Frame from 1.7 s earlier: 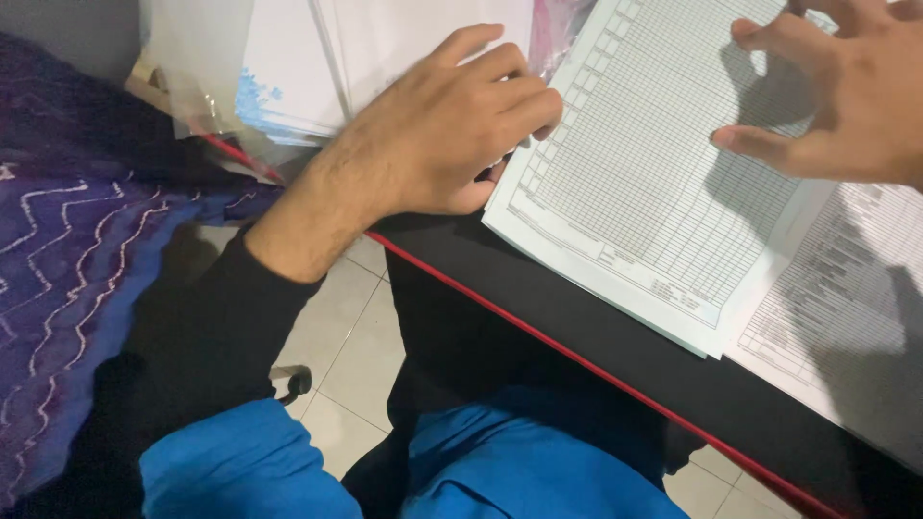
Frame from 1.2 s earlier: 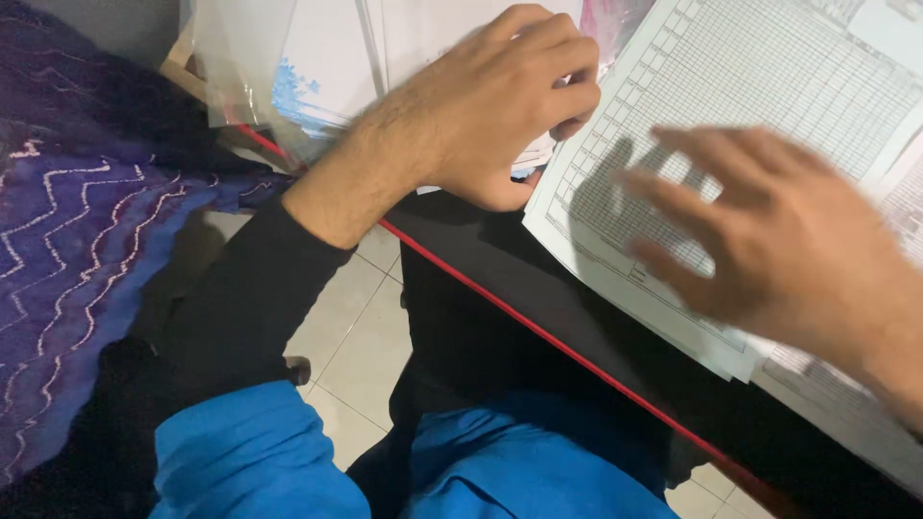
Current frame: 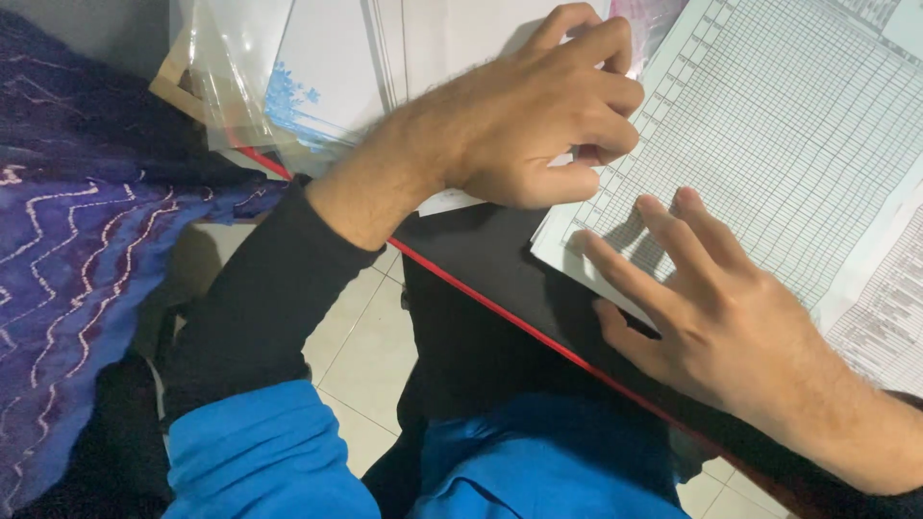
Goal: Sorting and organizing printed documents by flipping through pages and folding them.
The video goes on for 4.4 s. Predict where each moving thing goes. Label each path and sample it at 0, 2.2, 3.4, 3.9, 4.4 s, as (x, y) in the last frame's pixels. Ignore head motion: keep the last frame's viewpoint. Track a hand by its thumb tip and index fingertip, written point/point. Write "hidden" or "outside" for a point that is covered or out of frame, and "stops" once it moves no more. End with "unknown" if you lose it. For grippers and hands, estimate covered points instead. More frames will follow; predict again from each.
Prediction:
white envelope with patterned flap: hidden hidden outside (862, 462) (857, 458)
left hand: (590, 172)/(563, 163) outside (895, 437)/(881, 392) (831, 431)/(846, 397) (820, 462)/(827, 440)
right hand: (605, 321)/(588, 243) outside outside outside outside

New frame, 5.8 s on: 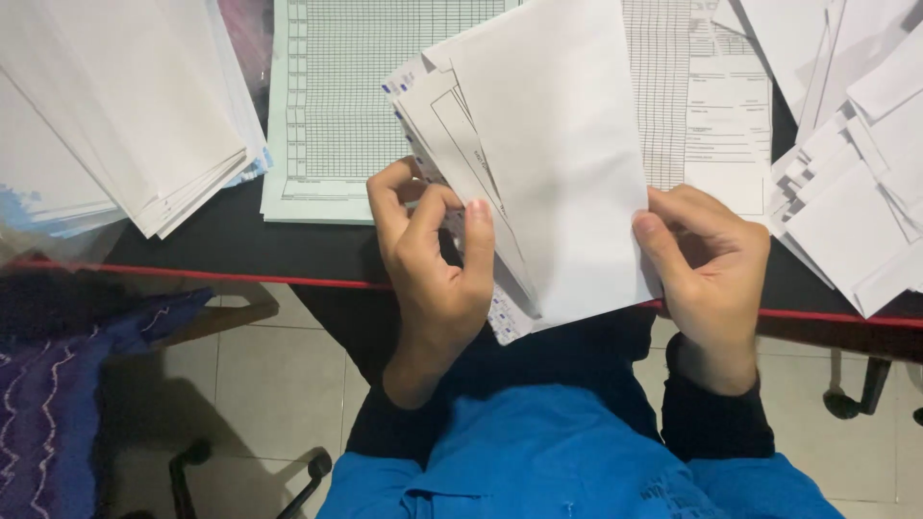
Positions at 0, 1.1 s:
white envelope with patterned flap: (537, 166) (763, 160)
white printed delivery form: (459, 166) (530, 189)
left hand: (477, 205)/(468, 220) (490, 163)/(481, 175)
right hand: (642, 213)/(631, 192) (793, 215)/(808, 179)

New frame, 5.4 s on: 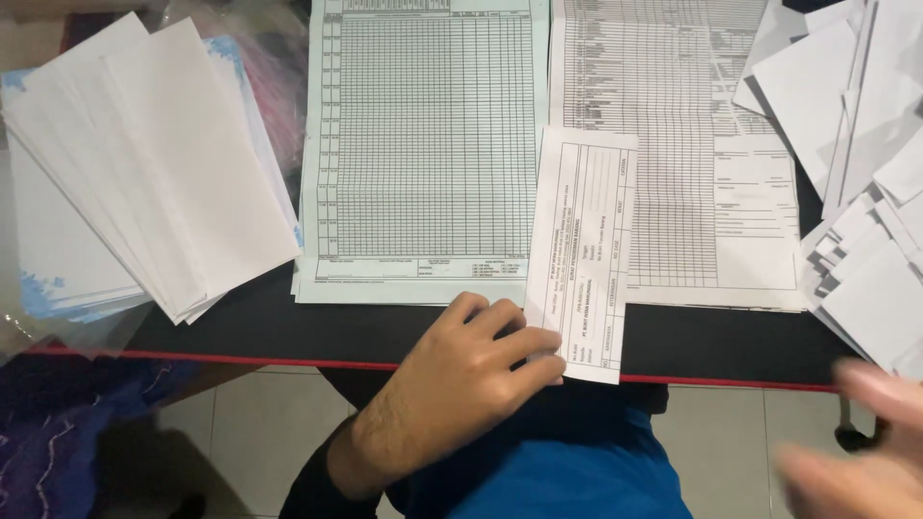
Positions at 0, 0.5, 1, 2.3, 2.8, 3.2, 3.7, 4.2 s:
white printed delivery form: (581, 254) (584, 251) (615, 160) (592, 173) (590, 178) (593, 181) (602, 179) (620, 136)
left hand: (560, 362)/(544, 363) (547, 375)/(528, 370) (512, 191)/(515, 174) (504, 126)/(510, 112) (503, 126)/(506, 118) (506, 123)/(510, 117) (521, 149)/(516, 129) (512, 123)/(498, 147)
right hand: (777, 381)/(711, 377) (640, 334)/(564, 224) (750, 120)/outside (669, 181)/(666, 136) (668, 177)/(669, 130) (671, 168)/(672, 137) (693, 152)/(710, 133) (808, 103)/(747, 55)

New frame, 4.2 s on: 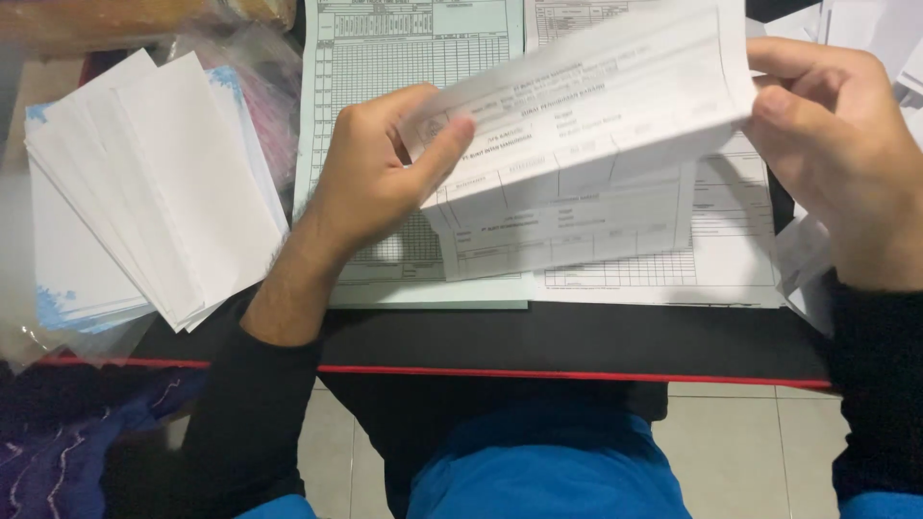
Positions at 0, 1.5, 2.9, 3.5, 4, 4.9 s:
white printed delivery form: (574, 137) (590, 220) (545, 201) (546, 206) (544, 218) (535, 219)
left hand: (471, 128)/(462, 151) (434, 164)/(439, 160) (468, 210)/(472, 141) (438, 313)/(475, 135) (575, 265)/(585, 165) (523, 259)/(519, 142)
right hand: (739, 100)/(690, 59) (731, 106)/(720, 57) (586, 258)/(558, 190) (635, 349)/(584, 167) (626, 367)/(574, 174) (520, 241)/(532, 151)

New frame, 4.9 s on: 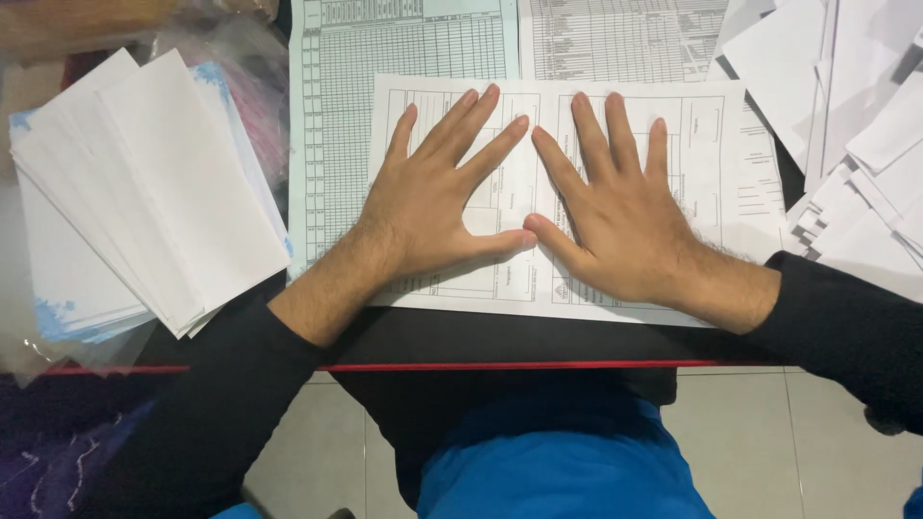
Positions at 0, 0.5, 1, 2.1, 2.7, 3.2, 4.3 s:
left hand: (534, 240)/(526, 118) (521, 206)/(496, 97) (528, 217)/(503, 100) (490, 167)/(452, 81) (494, 169)/(457, 81) (497, 168)/(462, 82) (497, 169)/(471, 85)
right hand: (530, 222)/(539, 127) (577, 246)/(605, 128) (535, 246)/(529, 146) (699, 152)/(687, 92) (736, 88)/(724, 57) (727, 101)/(709, 54) (635, 131)/(649, 95)

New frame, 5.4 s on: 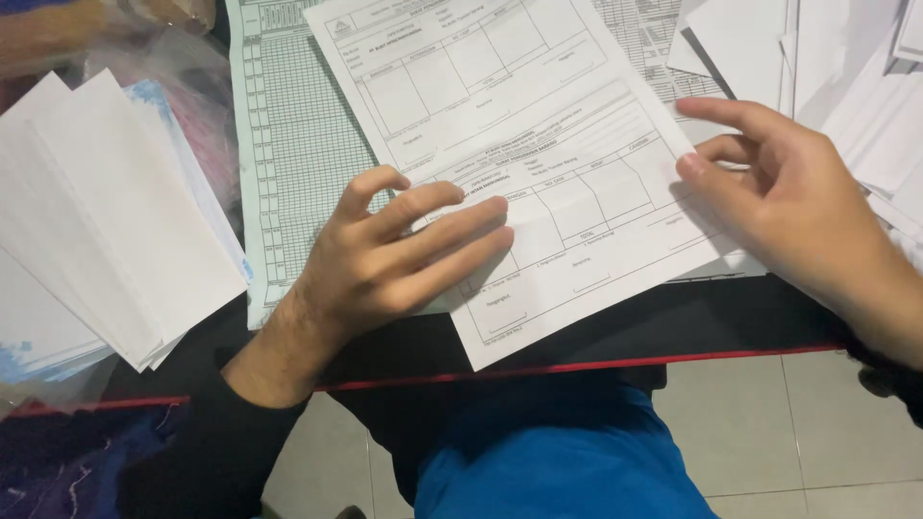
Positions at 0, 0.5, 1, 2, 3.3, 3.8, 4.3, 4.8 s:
white printed delivery form: (522, 147) (520, 163) (573, 138) (563, 130) (560, 136) (573, 135) (612, 113) (612, 103)
left hand: (504, 224)/(498, 233) (513, 237)/(520, 236) (486, 180)/(518, 198) (421, 134)/(465, 49) (426, 72)/(450, 67) (440, 67)/(461, 56) (467, 73)/(498, 54) (467, 59)/(498, 56)
right hand: (685, 166)/(689, 105) (628, 282)/(601, 263) (707, 268)/(650, 248) (735, 256)/(674, 192) (636, 199)/(636, 107) (660, 173)/(653, 100) (622, 331)/(578, 237) (631, 295)/(581, 238)

